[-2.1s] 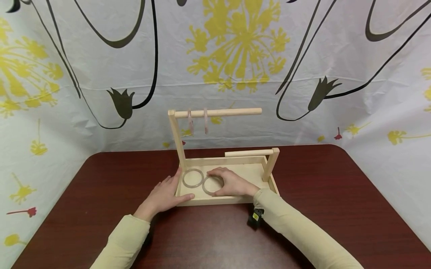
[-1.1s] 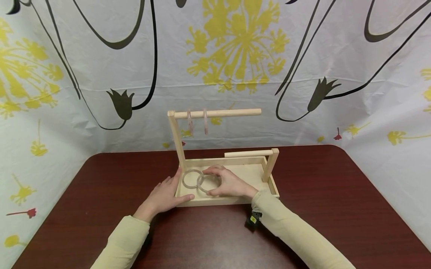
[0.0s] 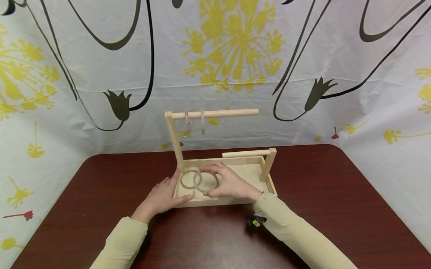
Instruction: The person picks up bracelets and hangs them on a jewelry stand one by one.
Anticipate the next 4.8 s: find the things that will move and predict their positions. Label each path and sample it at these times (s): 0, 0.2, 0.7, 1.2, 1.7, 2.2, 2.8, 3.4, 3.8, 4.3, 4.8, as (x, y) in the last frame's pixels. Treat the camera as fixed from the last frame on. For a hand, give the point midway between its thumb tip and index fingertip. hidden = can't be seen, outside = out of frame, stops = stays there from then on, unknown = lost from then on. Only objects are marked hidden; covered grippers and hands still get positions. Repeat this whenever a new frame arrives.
translucent pale pink bangle: (206, 182) (206, 181) (205, 180) (207, 177) (210, 171) (224, 163) (244, 153) (257, 143) (262, 135) (264, 126) (258, 119)
right hand: (205, 182) (204, 182) (204, 182) (205, 179) (209, 173) (222, 164) (243, 154) (255, 143) (262, 135) (264, 125) (258, 117)

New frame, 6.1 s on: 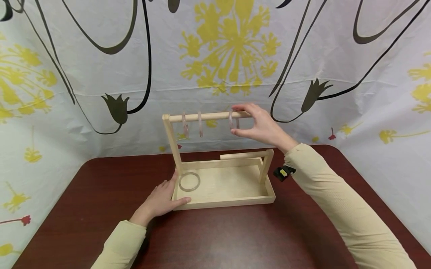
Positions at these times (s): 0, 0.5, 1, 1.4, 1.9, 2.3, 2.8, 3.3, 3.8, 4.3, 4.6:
translucent pale pink bangle: (234, 120) (229, 122) (224, 121) (220, 122) (216, 123) stops
right hand: (235, 120) (232, 120) (226, 121) (223, 122) (219, 121) (219, 121) (222, 121) (222, 129) (221, 147) (215, 167) (212, 172)

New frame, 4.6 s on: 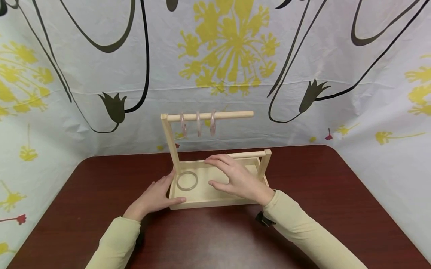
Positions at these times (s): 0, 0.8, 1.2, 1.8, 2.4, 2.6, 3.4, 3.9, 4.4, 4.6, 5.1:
right hand: (210, 172) (199, 178) (198, 176) (192, 178) (186, 183) (185, 183) (188, 181) stops

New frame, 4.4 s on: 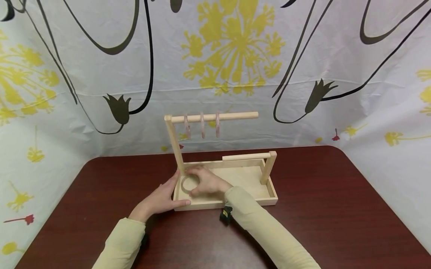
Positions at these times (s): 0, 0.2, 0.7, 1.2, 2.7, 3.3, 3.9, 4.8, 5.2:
translucent pale pink bangle: (191, 183) (190, 182) (192, 181) (194, 181) (197, 186) (211, 183) (231, 183) (260, 168) (264, 157)
right hand: (192, 183) (191, 182) (191, 181) (193, 181) (196, 186) (209, 185) (230, 185) (260, 169) (264, 156)

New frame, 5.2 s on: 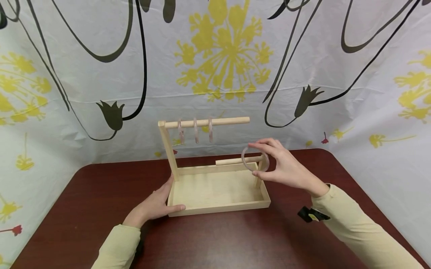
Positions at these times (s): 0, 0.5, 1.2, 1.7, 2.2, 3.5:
translucent pale pink bangle: (255, 159) (257, 147) (252, 129) (246, 126) (237, 127) hidden
right hand: (255, 159) (256, 146) (251, 127) (246, 123) (237, 125) unknown

